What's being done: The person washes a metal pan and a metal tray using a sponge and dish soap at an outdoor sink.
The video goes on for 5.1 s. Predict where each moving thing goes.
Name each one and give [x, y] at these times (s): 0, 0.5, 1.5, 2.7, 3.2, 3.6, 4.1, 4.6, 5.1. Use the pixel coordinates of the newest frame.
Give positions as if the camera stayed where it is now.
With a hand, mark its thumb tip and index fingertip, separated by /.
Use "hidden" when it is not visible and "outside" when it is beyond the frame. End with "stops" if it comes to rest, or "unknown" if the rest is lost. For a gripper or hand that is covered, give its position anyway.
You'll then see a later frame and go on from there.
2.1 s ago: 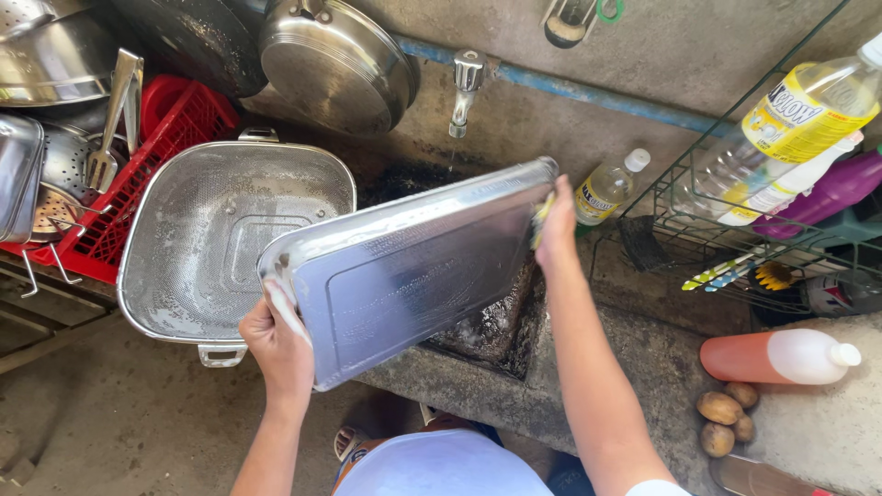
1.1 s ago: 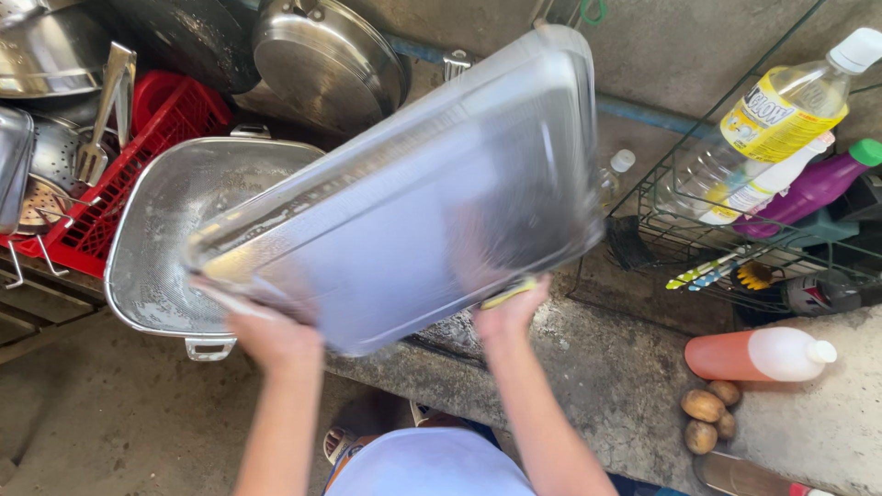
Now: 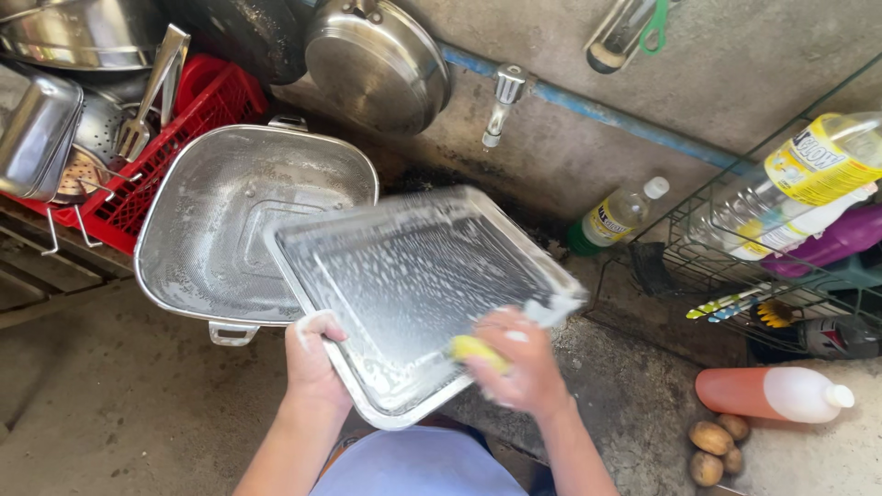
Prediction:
shallow rectangular metal tray: [413, 296] [357, 264] [383, 281] [212, 306] [231, 280] [213, 278] [238, 264] [226, 275] [225, 283]
yellow sponge: [475, 353] [450, 280] [432, 235] [242, 295] [252, 288] [288, 252] [318, 276] [289, 269] [255, 288]
left hand: [344, 337]/[363, 305] [322, 358]/[323, 304] [337, 340]/[342, 300] [165, 397]/[191, 350] [209, 346]/[218, 314] [214, 332]/[187, 310] [252, 327]/[227, 336] [236, 342]/[249, 365] [209, 341]/[222, 346]
right hand: [462, 357]/[461, 349] [435, 264]/[460, 256] [423, 260]/[418, 250] [264, 306]/[249, 298] [264, 306]/[265, 278] [296, 260]/[308, 251] [323, 269]/[331, 272] [289, 272]/[306, 271] [270, 298]/[271, 288]

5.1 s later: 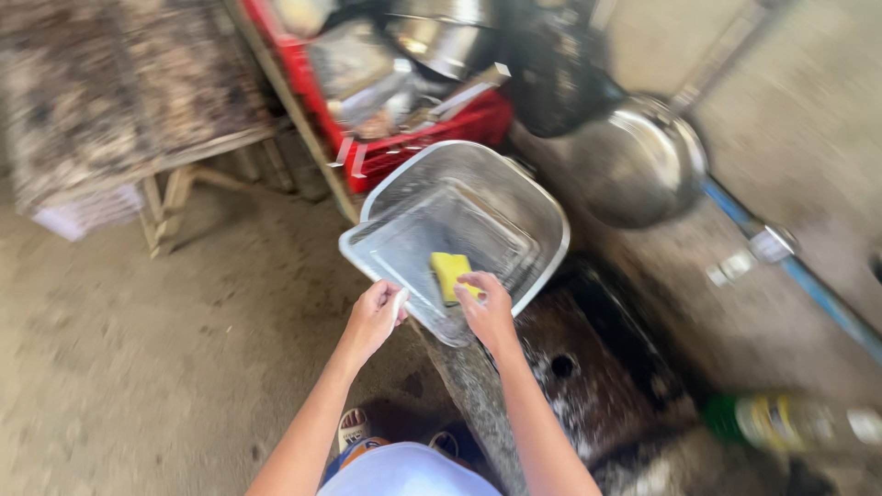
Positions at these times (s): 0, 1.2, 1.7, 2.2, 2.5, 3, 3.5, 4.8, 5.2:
left hand: [403, 293]/[404, 302] outside outside outside outside outside outside outside outside
right hand: [457, 290]/[459, 282] outside outside outside outside outside outside outside outside

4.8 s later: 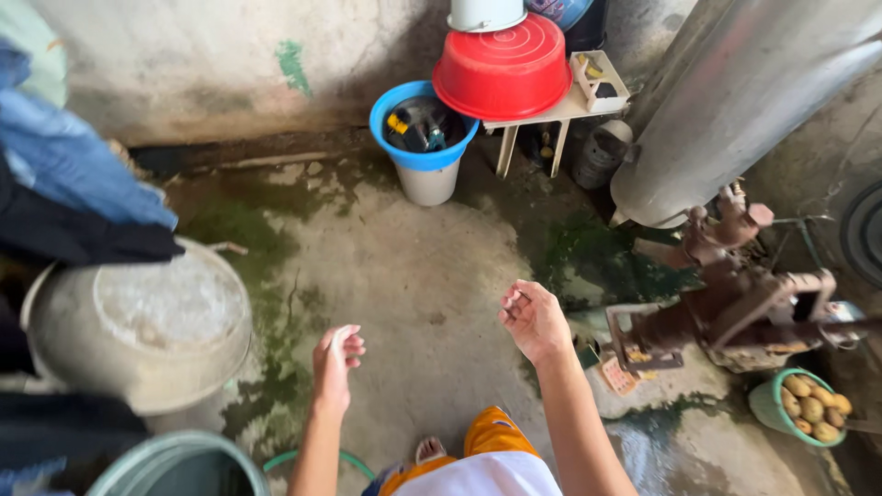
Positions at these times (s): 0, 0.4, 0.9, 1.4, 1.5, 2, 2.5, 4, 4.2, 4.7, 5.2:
left hand: [345, 331]/[356, 330] [413, 161]/[414, 155] [473, 76]/[463, 61] [450, 76]/[453, 81] [444, 74]/[441, 82] [431, 52]/[416, 67] [448, 41]/[431, 56] [703, 331]/[655, 319] [767, 416]/[714, 397] outside outside
right hand: [524, 282]/[523, 288] [513, 134]/[511, 137] [510, 67]/[507, 69] [487, 83]/[484, 84] [481, 87]/[478, 88] [473, 90]/[470, 91] [504, 83]/[501, 86] [622, 485]/[618, 479] outside outside outside

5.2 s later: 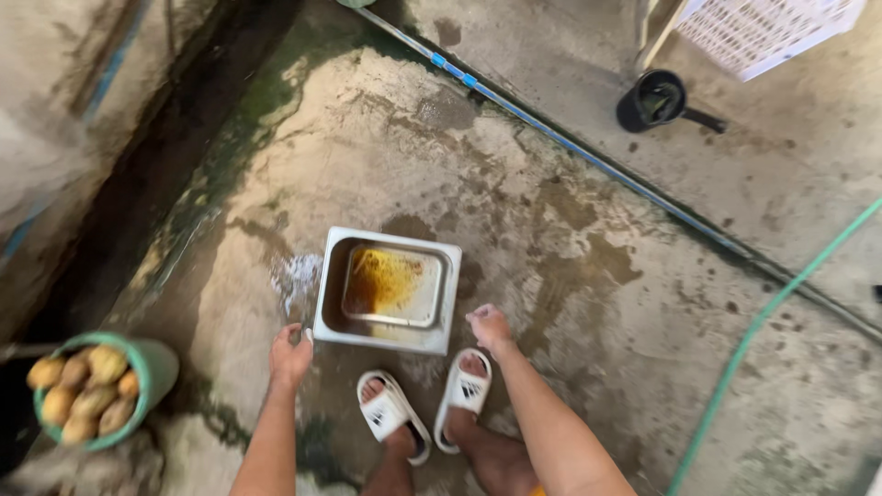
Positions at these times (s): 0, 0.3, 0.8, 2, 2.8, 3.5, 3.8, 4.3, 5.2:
deep steel pan with brown grease: [389, 291] [389, 294] [419, 304] outside outside outside outside outside outside
left hand: [310, 329]/[300, 321] [324, 289]/[314, 286] [354, 288]/[349, 284] outside outside outside outside outside outside
right hand: [469, 312]/[475, 311] [451, 287]/[461, 287] [490, 303]/[494, 301] outside outside outside outside outside outside

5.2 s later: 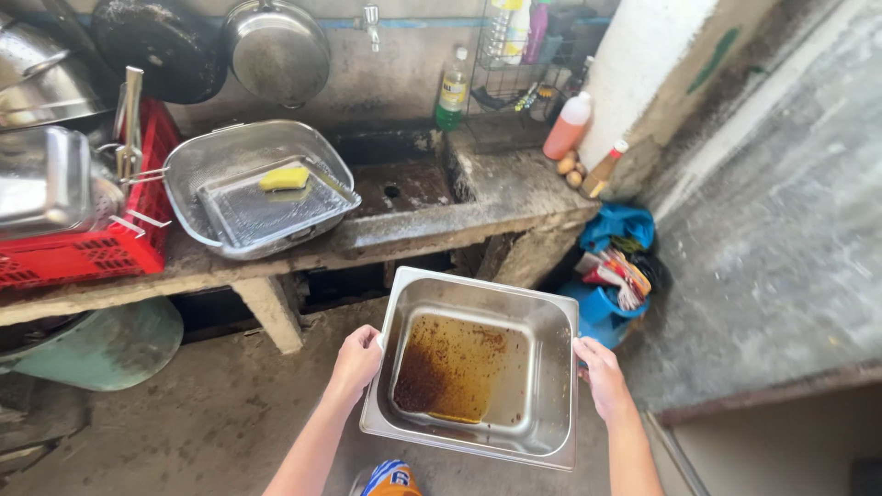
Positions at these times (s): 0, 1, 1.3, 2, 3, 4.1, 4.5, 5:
deep steel pan with brown grease: [475, 368] [457, 143] [489, 136] [531, 151] [533, 148] [529, 136] [530, 138] [528, 131]
left hand: [381, 337]/[382, 347] [405, 131]/[398, 129] [442, 114]/[438, 113] [485, 118]/[482, 116] [489, 126]/[483, 128] [483, 113]/[486, 112] stops
right hand: [576, 345]/[568, 353] [508, 127]/[505, 134] [536, 129]/[538, 136] [583, 162]/[589, 170] [584, 155]/[592, 159] [496, 100]/[486, 91] [488, 109]/[481, 101] [489, 102]/[481, 95]

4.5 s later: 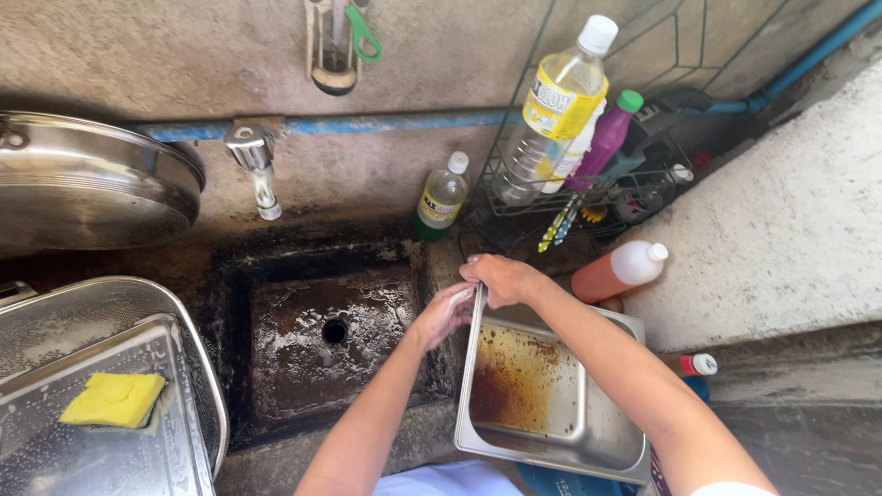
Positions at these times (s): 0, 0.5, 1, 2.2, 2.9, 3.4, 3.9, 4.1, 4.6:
deep steel pan with brown grease: [554, 383] [552, 381] [550, 382] [556, 388] [561, 393] [563, 382] [556, 376] [557, 378] [574, 371]
left hand: [475, 289]/[484, 286] [481, 290]/[488, 293] [474, 297]/[478, 301] [481, 300]/[486, 299] [482, 303]/[485, 299] [479, 350]/[479, 349] [477, 340]/[472, 342] [473, 340]/[468, 343] [470, 333]/[464, 340]
right hand: [489, 298]/[478, 282] [492, 296]/[478, 283] [487, 301]/[468, 286] [497, 301]/[479, 288] [496, 308]/[470, 295] [490, 318]/[483, 316] [488, 311]/[483, 308] [488, 314]/[484, 310] [551, 295]/[545, 290]

